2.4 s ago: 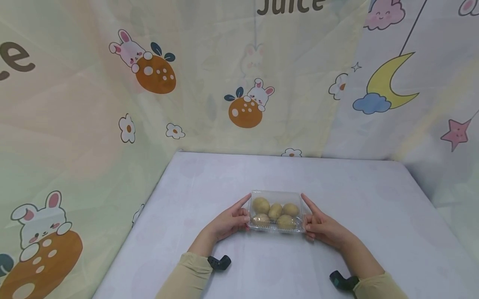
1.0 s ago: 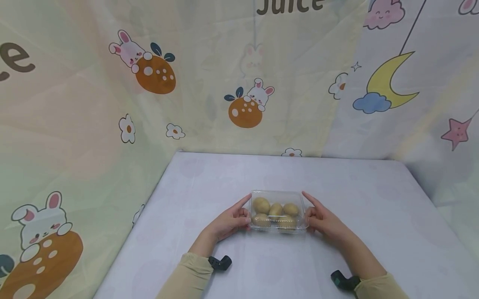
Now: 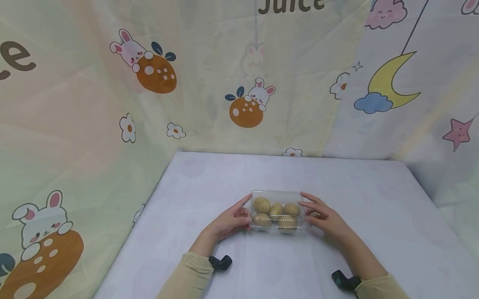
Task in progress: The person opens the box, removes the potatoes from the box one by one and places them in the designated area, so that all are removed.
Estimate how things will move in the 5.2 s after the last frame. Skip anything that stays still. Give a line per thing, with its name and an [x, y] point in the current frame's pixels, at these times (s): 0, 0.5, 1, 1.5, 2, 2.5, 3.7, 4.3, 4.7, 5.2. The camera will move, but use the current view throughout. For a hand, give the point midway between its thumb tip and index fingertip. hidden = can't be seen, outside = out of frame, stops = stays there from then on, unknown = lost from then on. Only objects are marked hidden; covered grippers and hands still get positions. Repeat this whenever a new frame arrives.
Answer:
right hand: [305, 213] [305, 213] [305, 205] [305, 198] [304, 192] [303, 184] [300, 173] stops

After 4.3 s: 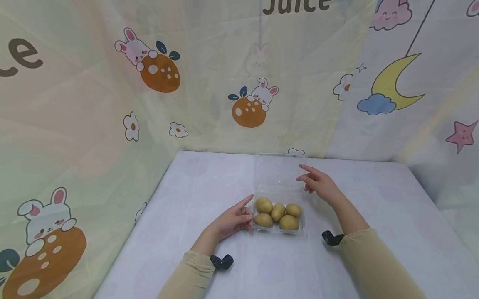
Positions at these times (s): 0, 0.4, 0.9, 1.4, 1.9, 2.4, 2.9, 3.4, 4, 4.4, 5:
right hand: [302, 172] [302, 173] [302, 171] [303, 172] [301, 177] [301, 180] [301, 181] [301, 181] [303, 174] [299, 182] [295, 199]

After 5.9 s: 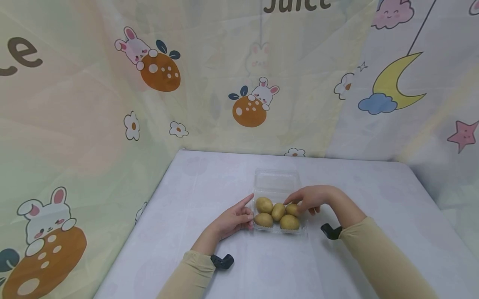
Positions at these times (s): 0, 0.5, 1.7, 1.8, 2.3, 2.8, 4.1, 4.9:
small yellow potato: [293, 209] [293, 209] [294, 203] [294, 203] [303, 197] [311, 194] [316, 194] [316, 194]
right hand: [293, 212] [294, 212] [296, 206] [296, 205] [304, 198] [313, 195] [319, 192] [319, 194]

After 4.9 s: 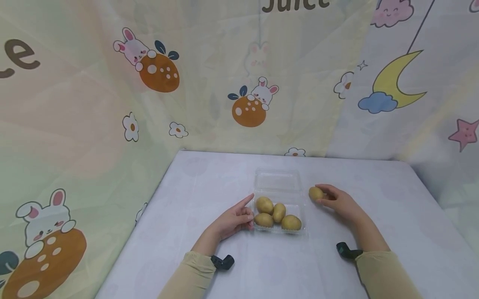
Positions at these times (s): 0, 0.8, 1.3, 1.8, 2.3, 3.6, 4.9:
small yellow potato: [317, 194] [309, 198] stops
right hand: [319, 194] [317, 197] [315, 198] [310, 199] [313, 199] [315, 192] [297, 210]

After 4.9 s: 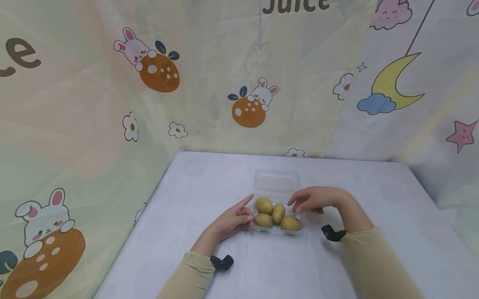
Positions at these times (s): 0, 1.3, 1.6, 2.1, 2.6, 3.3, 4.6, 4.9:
small yellow potato: [290, 223] [290, 223] [290, 223] [292, 216] [294, 204] [299, 196] [328, 191] [327, 194]
right hand: [296, 210] [294, 224] [294, 223] [296, 217] [298, 206] [302, 198] [331, 192] [331, 194]

